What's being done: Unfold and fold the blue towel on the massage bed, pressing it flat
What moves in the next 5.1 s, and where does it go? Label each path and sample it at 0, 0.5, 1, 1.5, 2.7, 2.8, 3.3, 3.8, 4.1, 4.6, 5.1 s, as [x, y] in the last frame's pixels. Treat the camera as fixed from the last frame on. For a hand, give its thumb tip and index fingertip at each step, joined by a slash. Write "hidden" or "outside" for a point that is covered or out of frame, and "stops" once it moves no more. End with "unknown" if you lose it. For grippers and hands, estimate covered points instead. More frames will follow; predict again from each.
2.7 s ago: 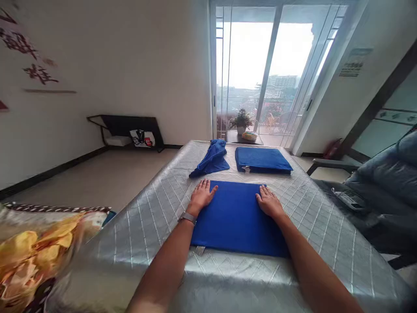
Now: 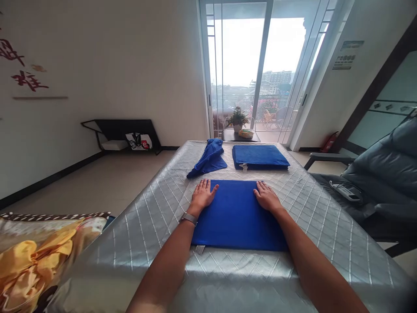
left hand: [217, 186]/[209, 180] [217, 186]/[209, 180] [217, 187]/[208, 180] [218, 186]/[209, 180] [215, 201]/[205, 191] [215, 200]/[204, 191] [215, 201]/[205, 191] [250, 205]/[239, 193] [260, 212]/[251, 199] [214, 213]/[205, 200] [213, 213]/[204, 200]
right hand: [254, 190]/[257, 183] [254, 193]/[258, 185] [254, 193]/[258, 185] [254, 193]/[258, 185] [254, 193]/[258, 185] [254, 193]/[258, 185] [256, 208]/[260, 197] [258, 209]/[261, 198] [259, 210]/[260, 198] [259, 209]/[261, 198] [262, 229]/[265, 213]

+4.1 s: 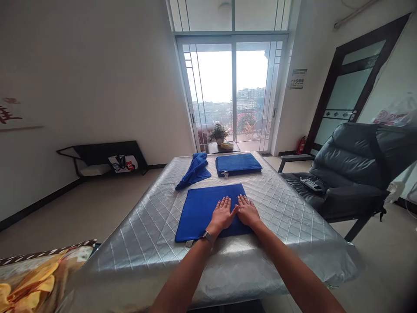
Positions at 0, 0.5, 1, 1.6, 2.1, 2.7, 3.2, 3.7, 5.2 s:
left hand: [236, 207]/[231, 199] [200, 214]/[192, 206] [199, 214]/[192, 206] [246, 222]/[240, 210] [204, 228]/[197, 216] stops
right hand: [236, 206]/[238, 197] [236, 205]/[238, 196] [239, 219]/[241, 208] [241, 221]/[240, 209] [239, 219]/[241, 207] [238, 219]/[241, 208] [238, 220]/[241, 208] [240, 223]/[242, 211] [240, 223]/[242, 211]

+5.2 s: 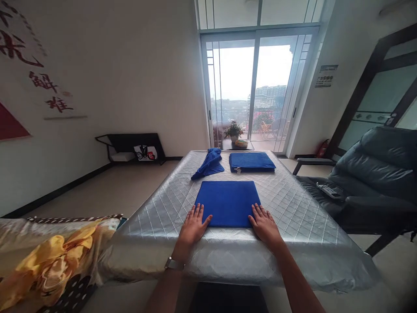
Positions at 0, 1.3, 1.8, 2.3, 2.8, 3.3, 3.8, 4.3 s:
left hand: [212, 217]/[203, 205] [208, 212]/[202, 202] [252, 204]/[248, 195] [211, 201]/[204, 194] stops
right hand: [250, 216]/[253, 206] [248, 202]/[251, 195] stops

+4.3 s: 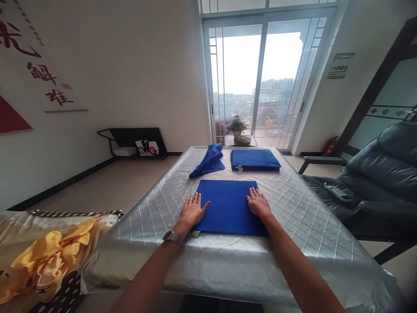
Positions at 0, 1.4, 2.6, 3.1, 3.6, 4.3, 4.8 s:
left hand: [209, 202]/[199, 194] [212, 194]/[205, 188] [212, 194]/[205, 188] [211, 195]/[204, 188] [211, 195]/[204, 188] [217, 192]/[206, 186] [248, 189]/[242, 183]
right hand: [248, 196]/[251, 189] [248, 196]/[251, 189] [246, 187]/[250, 181] [247, 188]/[250, 182] unknown

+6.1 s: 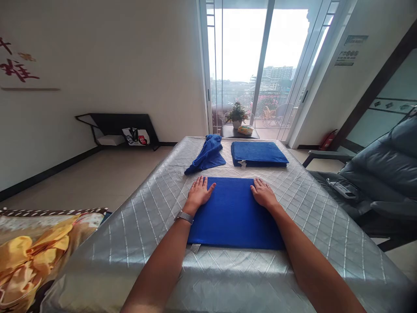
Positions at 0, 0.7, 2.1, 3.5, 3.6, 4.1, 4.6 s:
left hand: [214, 184]/[205, 178] [214, 184]/[206, 178] [214, 182]/[207, 176] [228, 178]/[218, 173] [246, 181]/[239, 176] [242, 185]/[235, 179] [213, 182]/[206, 176]

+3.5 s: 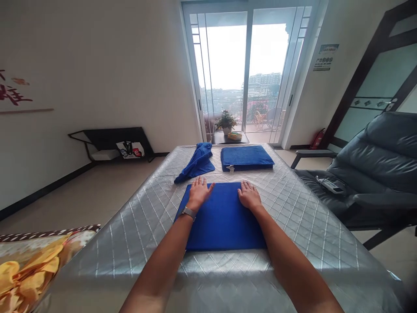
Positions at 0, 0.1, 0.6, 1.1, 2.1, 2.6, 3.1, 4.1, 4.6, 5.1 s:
left hand: [215, 183]/[206, 179] [232, 185]/[226, 180] [229, 189]/[223, 183] [202, 188]/[195, 183] [201, 185]/[193, 180] [235, 202]/[228, 192] [202, 201]/[192, 193] [249, 208]/[243, 197] [201, 212]/[194, 201] [200, 213]/[193, 201]

